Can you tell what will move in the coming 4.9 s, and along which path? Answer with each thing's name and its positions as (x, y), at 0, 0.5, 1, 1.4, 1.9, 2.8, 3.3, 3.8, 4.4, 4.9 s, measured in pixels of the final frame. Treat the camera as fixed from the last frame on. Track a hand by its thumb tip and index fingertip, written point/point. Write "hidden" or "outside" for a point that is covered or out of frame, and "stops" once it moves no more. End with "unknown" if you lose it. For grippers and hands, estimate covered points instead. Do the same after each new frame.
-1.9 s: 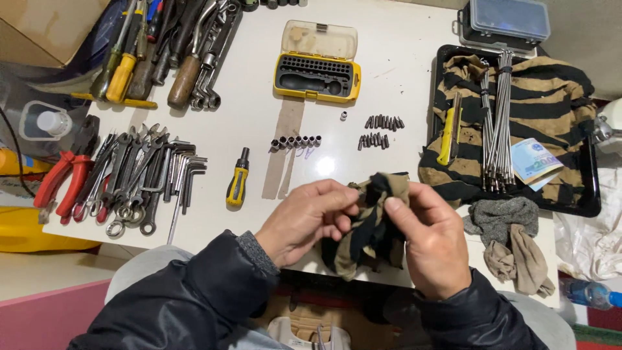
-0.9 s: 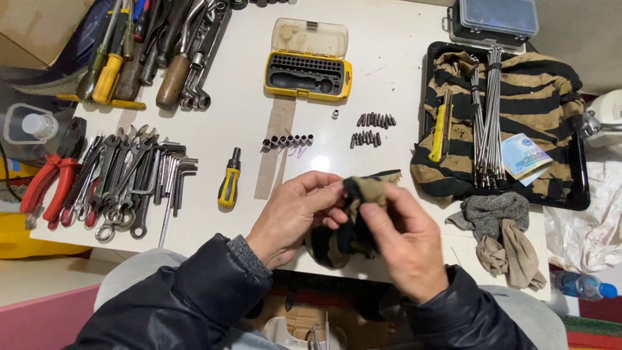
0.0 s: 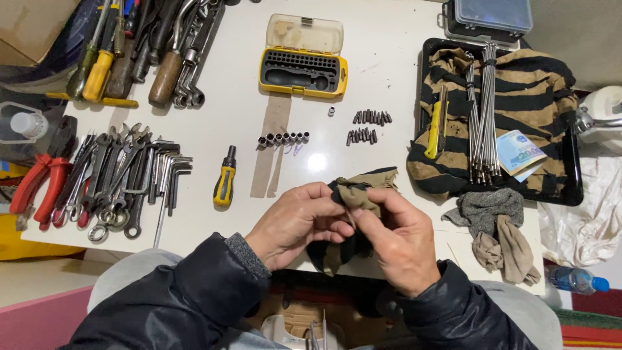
tan and black striped rag: (353, 210) (355, 209) (359, 208) (353, 210) (356, 208) (357, 210) (364, 211) (367, 210) (356, 207) (363, 211)
left hand: (345, 207)/(335, 205) (346, 213)/(355, 204) (353, 212)/(351, 209) (352, 208)/(358, 206) (358, 211)/(364, 212) (357, 211)/(366, 211) (356, 209)/(366, 206) (351, 204)/(362, 201) (355, 211)/(366, 209) (358, 213)/(368, 209)
right hand: (357, 212)/(356, 196) (364, 211)/(363, 201) (367, 202)/(364, 191) (360, 205)/(356, 196) (365, 200)/(363, 191) (365, 198)/(362, 187) (373, 194)/(371, 181) (378, 190)/(375, 177) (363, 199)/(363, 186) (371, 195)/(369, 184)

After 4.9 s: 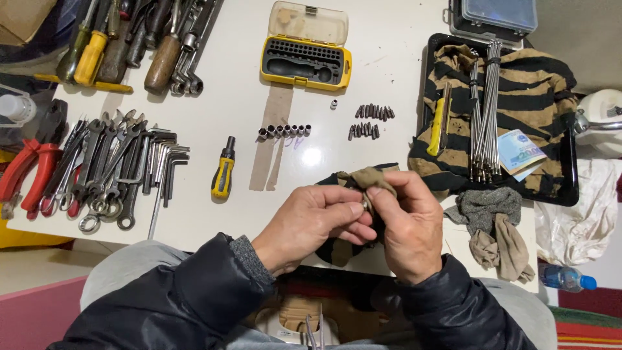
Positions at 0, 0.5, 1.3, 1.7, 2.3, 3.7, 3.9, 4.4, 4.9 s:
left hand: (361, 208)/(370, 205) (355, 200)/(367, 200) (356, 203)/(368, 209) (357, 206)/(370, 207) (357, 200)/(368, 213) (351, 199)/(363, 199) (352, 196)/(361, 194) (352, 192)/(362, 195) (353, 195)/(363, 202)
right hand: (374, 190)/(372, 179) (383, 190)/(381, 177) (377, 192)/(374, 179) (375, 191)/(372, 180) (374, 195)/(373, 180) (372, 197)/(370, 184) (367, 199)/(364, 187) (378, 193)/(377, 179) (364, 198)/(362, 187)

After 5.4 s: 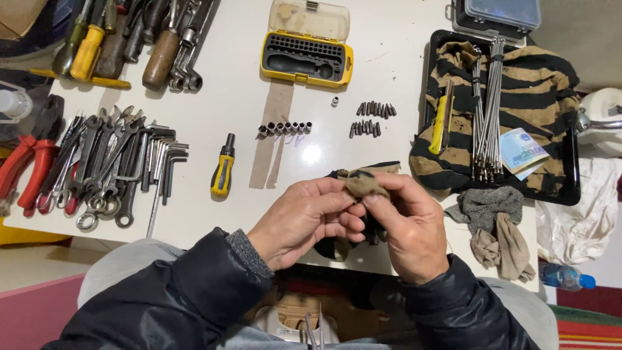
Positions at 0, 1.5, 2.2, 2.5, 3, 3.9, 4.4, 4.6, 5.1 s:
small chrome socket: hidden (362, 197) (353, 189) (350, 186) (355, 190) hidden hidden hidden hidden
left hand: (355, 195)/(364, 195) (356, 199)/(367, 210) (351, 197)/(354, 191) (350, 193)/(352, 185) (348, 189)/(359, 190) (346, 191)/(353, 208) (352, 202)/(357, 201) (351, 195)/(341, 221) (354, 196)/(352, 208)
right hand: (375, 197)/(373, 183) (375, 189)/(372, 174) (369, 190)/(360, 182) (375, 192)/(369, 187) (371, 191)/(364, 180) (370, 199)/(366, 194) (367, 206)/(368, 198) (367, 209)/(363, 204) (369, 207)/(366, 198)

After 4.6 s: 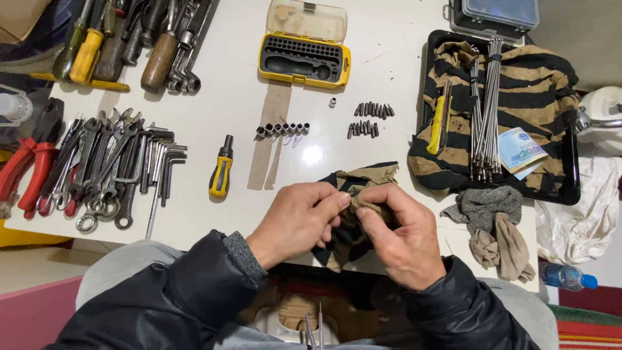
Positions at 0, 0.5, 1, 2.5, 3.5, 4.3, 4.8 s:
left hand: (348, 195)/(338, 222) (351, 197)/(349, 209) (343, 195)/(346, 215) (347, 196)/(340, 218) (340, 172)/(343, 209) (340, 202)/(337, 212) (344, 199)/(340, 211)
right hand: (364, 210)/(360, 205) (366, 208)/(363, 198) (359, 212)/(353, 198) (362, 210)/(358, 205) (358, 203)/(355, 190) (358, 214)/(354, 207) (361, 205)/(364, 196)

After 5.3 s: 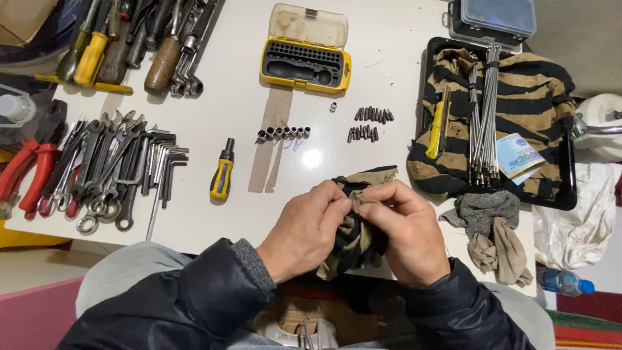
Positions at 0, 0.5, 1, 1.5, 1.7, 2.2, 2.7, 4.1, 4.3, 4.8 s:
left hand: (345, 201)/(340, 213) (350, 197)/(339, 218) (348, 197)/(335, 220) (346, 204)/(346, 208) (346, 196)/(333, 220) (346, 200)/(344, 207) (348, 194)/(338, 221) (346, 183)/(346, 212) (345, 183)/(342, 212) (350, 193)/(348, 225)
right hand: (362, 209)/(366, 200) (360, 221)/(357, 217) (363, 217)/(359, 210) (363, 207)/(367, 196) (356, 220)/(352, 216) (363, 204)/(360, 198) (360, 210)/(359, 203) (372, 197)/(375, 185) (361, 207)/(361, 192) (364, 212)/(366, 196)

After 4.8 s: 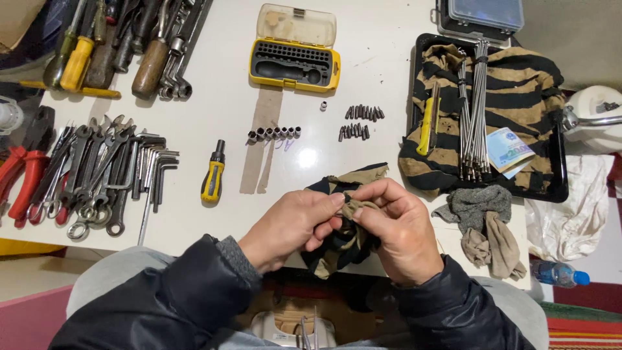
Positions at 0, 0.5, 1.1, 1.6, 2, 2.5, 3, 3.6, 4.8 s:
left hand: (341, 192)/(339, 224) (337, 191)/(337, 208) (337, 193)/(335, 208) (342, 202)/(348, 202) (335, 201)/(322, 221) (343, 208)/(329, 215) (333, 185)/(329, 207) (343, 199)/(337, 207) (338, 190)/(329, 219)
right hand: (355, 211)/(357, 194) (347, 207)/(342, 184) (350, 207)/(345, 189) (355, 206)/(360, 188) (352, 220)/(351, 210) (354, 214)/(364, 204) (367, 194)/(366, 178) (360, 204)/(363, 196) (356, 210)/(353, 202)

